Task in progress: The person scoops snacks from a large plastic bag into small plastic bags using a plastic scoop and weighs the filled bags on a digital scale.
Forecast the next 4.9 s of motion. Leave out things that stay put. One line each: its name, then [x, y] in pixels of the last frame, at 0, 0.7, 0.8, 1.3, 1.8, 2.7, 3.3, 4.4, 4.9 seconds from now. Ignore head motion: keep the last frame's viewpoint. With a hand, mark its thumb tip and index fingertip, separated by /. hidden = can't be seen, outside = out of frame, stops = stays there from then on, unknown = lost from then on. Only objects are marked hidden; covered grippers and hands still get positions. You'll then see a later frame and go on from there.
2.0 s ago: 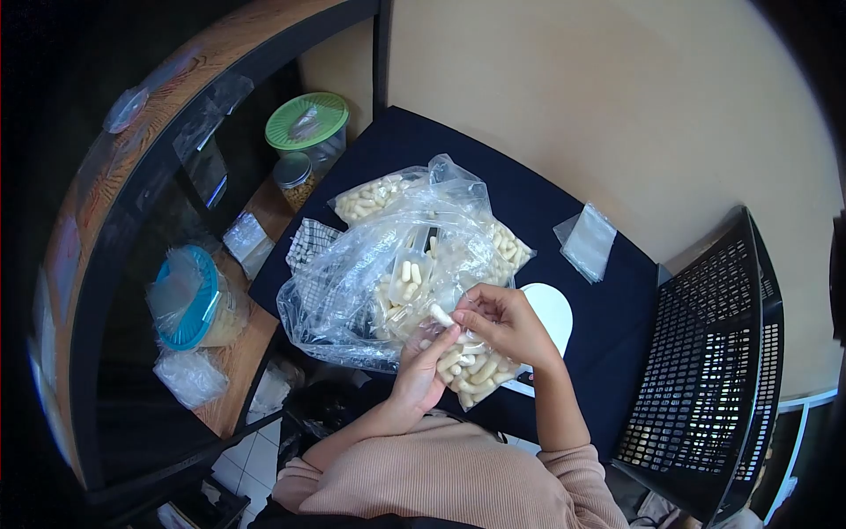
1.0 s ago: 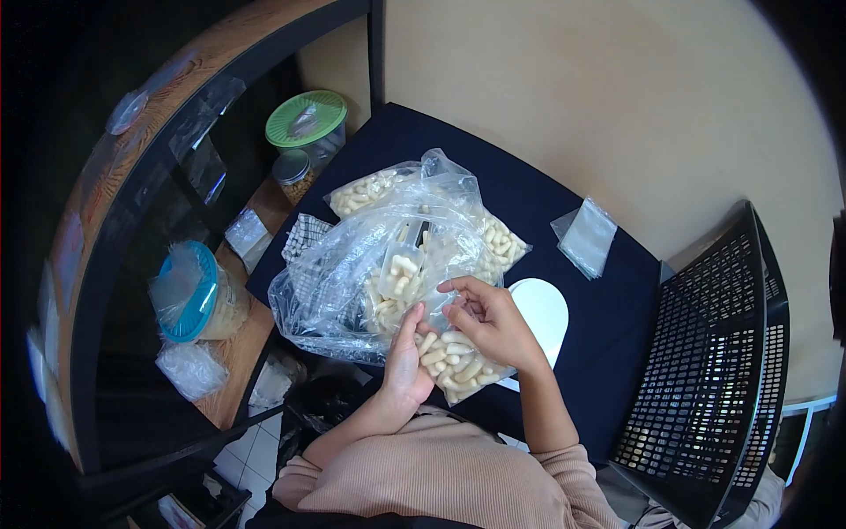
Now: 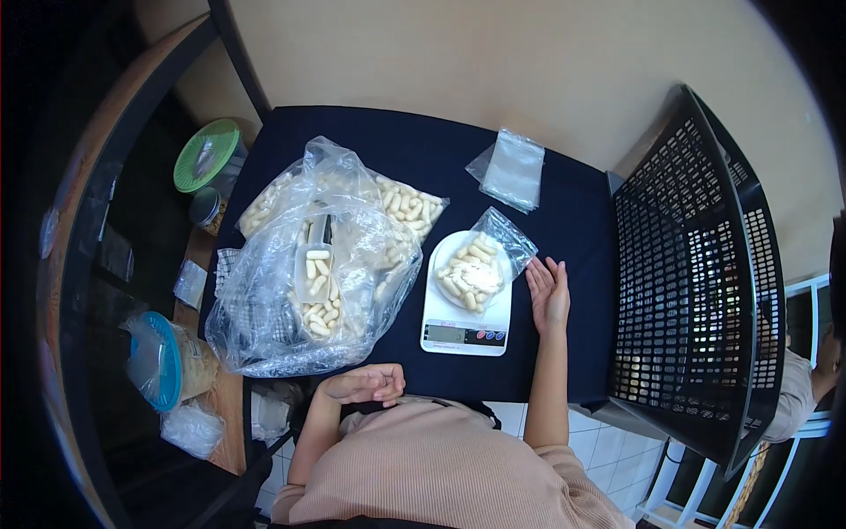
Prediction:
small clear snack bag: [481, 263] [487, 248] [557, 194] [765, 258] [662, 335] hidden hidden hidden hidden
small clear snack bag: hidden hidden hidden hidden hidden [515, 174] [495, 211] [235, 401] [243, 391]
left hand: [375, 379]/[400, 392] [375, 371]/[395, 389] [375, 370]/[395, 389] [375, 370]/[397, 390] [376, 370]/[397, 389] [372, 375]/[400, 389] [380, 379]/[399, 342] [297, 408]/[286, 418] [276, 405]/[283, 417]
right hand: [565, 262]/[546, 256] [535, 220]/[536, 199] [598, 158]/[598, 136] [794, 273]/[793, 269] [727, 294]/[724, 287] [529, 192]/[541, 195] [559, 192]/[541, 183] [292, 411]/[290, 408] [275, 402]/[283, 401]

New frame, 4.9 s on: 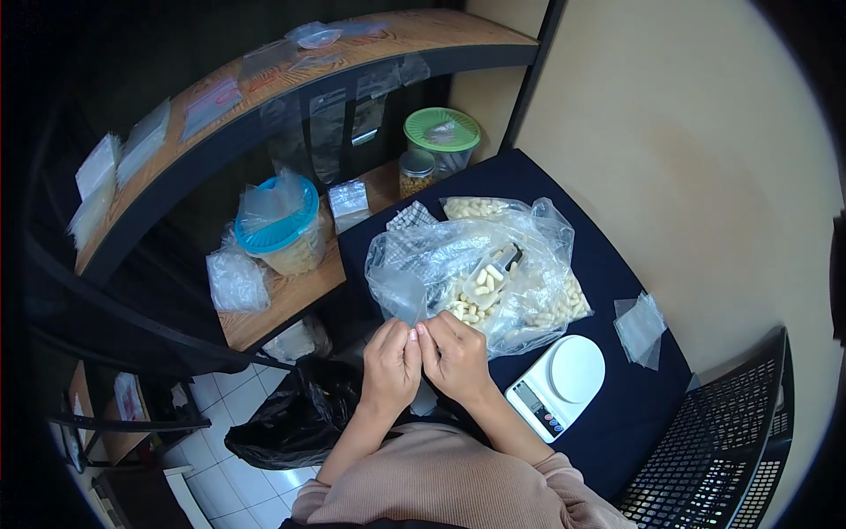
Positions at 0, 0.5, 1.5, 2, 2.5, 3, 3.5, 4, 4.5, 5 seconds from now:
small clear snack bag: [400, 299] [394, 295] [414, 326] [404, 366] [409, 331] [430, 320] [408, 377] [439, 374] [419, 377] [426, 279]
translucent plastic scoop: [489, 278] [489, 278] [489, 278] [487, 281] [482, 276] [454, 301] [475, 300] [487, 299] [486, 299] [503, 271]
left hand: [414, 331]/[407, 344] [391, 306]/[383, 321] [435, 346]/[421, 296] [426, 390]/[410, 345] [434, 351]/[404, 305] [457, 340]/[425, 285] [422, 411]/[422, 359] [453, 401]/[448, 350] [433, 411]/[429, 353] [445, 314]/[425, 245]
right hand: [419, 329]/[424, 334] [440, 304]/[445, 309] [426, 342]/[432, 330] [519, 264]/[507, 257] [518, 273]/[515, 260] [511, 301]/[492, 283] [541, 253]/[533, 247] [521, 290]/[510, 277] [513, 303]/[507, 284] [533, 283]/[531, 264]

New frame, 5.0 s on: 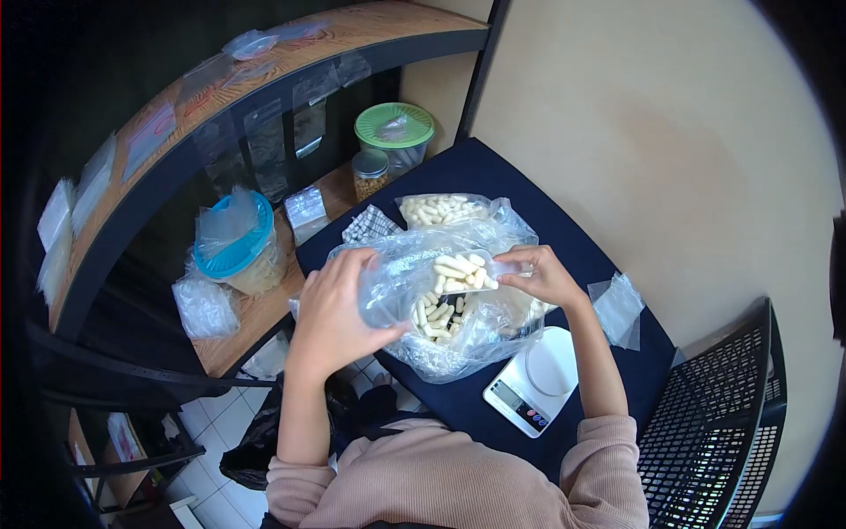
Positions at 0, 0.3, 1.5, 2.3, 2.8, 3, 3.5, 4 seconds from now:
small clear snack bag: [381, 296] [414, 278] [390, 397] [402, 385] [405, 380] [401, 381] [371, 405] [412, 316]
translucent plastic scoop: [465, 271] [462, 256] hidden hidden [446, 302] [448, 302] [475, 287] [441, 309]
left hand: [405, 331]/[375, 261] [429, 311]/[410, 246] [409, 429]/[397, 371] [419, 413]/[406, 357] [421, 407]/[409, 346] [418, 407]/[406, 347] [390, 444]/[389, 373] [441, 340]/[415, 272]
right hand: [498, 282]/[494, 262] [504, 264]/[497, 241] [491, 249]/[491, 250] [492, 276]/[491, 278] [480, 299]/[469, 286] [478, 307]/[469, 291] [510, 295]/[506, 276] [497, 302]/[481, 282]

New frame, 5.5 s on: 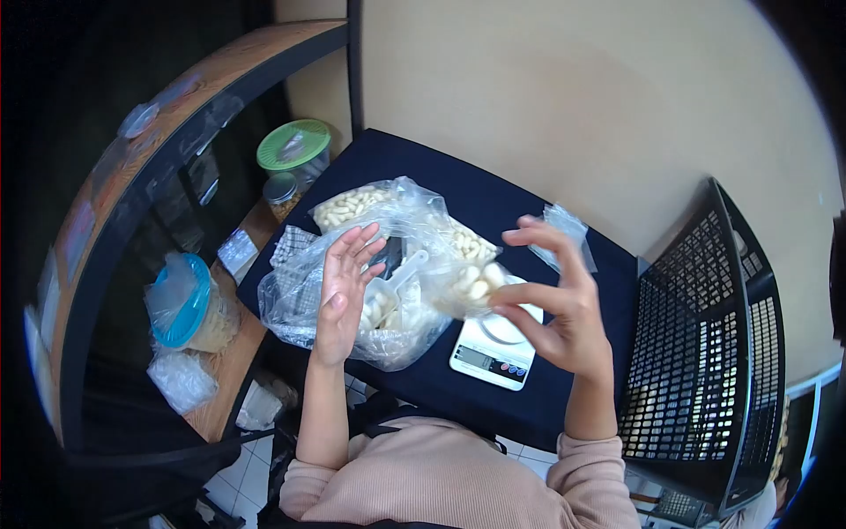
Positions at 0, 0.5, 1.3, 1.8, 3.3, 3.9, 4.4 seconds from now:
small clear snack bag: [468, 288] [488, 318] [524, 306] [518, 301] [450, 330] [451, 334] [533, 285]
left hand: [346, 299]/[363, 225] [494, 353]/[498, 288] [485, 355]/[481, 324] [453, 385]/[451, 384] [425, 305]/[427, 291] [400, 301]/[416, 296] [440, 371]/[435, 347]
right hand: [511, 302]/[512, 289] [540, 331]/[544, 318] [566, 295]/[561, 292] [588, 294]/[567, 286] [439, 292]/[440, 247] [418, 292]/[419, 273] [558, 249]/[558, 248]

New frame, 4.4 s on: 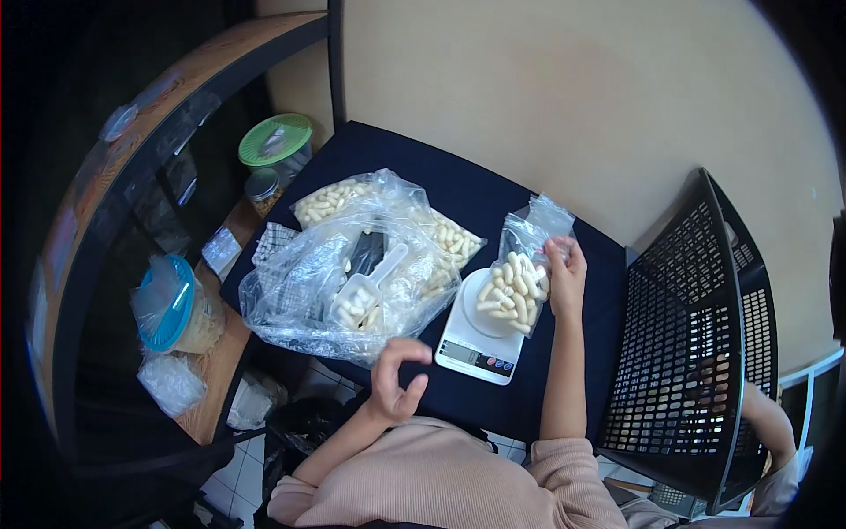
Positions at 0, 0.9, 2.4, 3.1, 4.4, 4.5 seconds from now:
small clear snack bag: [518, 278] [505, 297] [414, 329] [423, 338] [513, 292] [520, 291]
left hand: [423, 369]/[418, 345] [430, 379]/[429, 371] [409, 305]/[399, 289] [381, 300]/[401, 296] [450, 366]/[460, 345] [451, 387]/[455, 372]
right hand: [544, 241]/[544, 240] [579, 282]/[556, 276] [426, 310]/[429, 274] [400, 288]/[400, 289] [524, 250]/[512, 249] [540, 255]/[528, 253]

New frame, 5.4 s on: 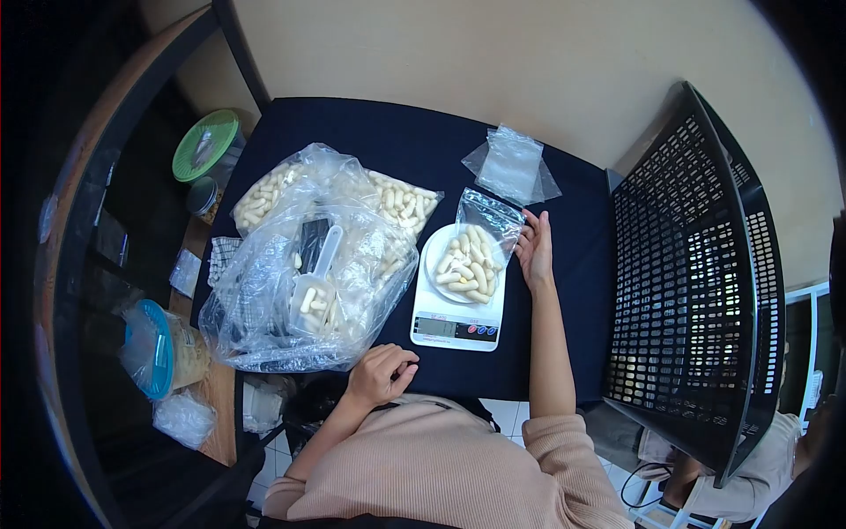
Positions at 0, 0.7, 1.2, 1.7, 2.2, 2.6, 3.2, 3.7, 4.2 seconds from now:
small clear snack bag: [475, 251] [599, 297] [682, 331] hidden hidden hidden hidden hidden hidden
small clear snack bag: hidden hidden hidden hidden hidden [510, 167] [478, 207] [346, 350] [223, 422]
left hand: [414, 365]/[412, 362] [413, 370]/[412, 368] [415, 369]/[413, 367] [416, 367]/[413, 365] [412, 363]/[409, 361] [413, 361]/[409, 360] [397, 387]/[381, 346] [302, 399]/[277, 365] [252, 421]/[232, 432]
right hand: [547, 212]/[519, 211] [771, 83]/[771, 81] [728, 294]/[727, 296] [760, 242]/[754, 232] [554, 152]/[543, 110] [536, 189]/[554, 173] [529, 226]/[519, 201] [370, 293]/[340, 259] [271, 441]/[241, 417]

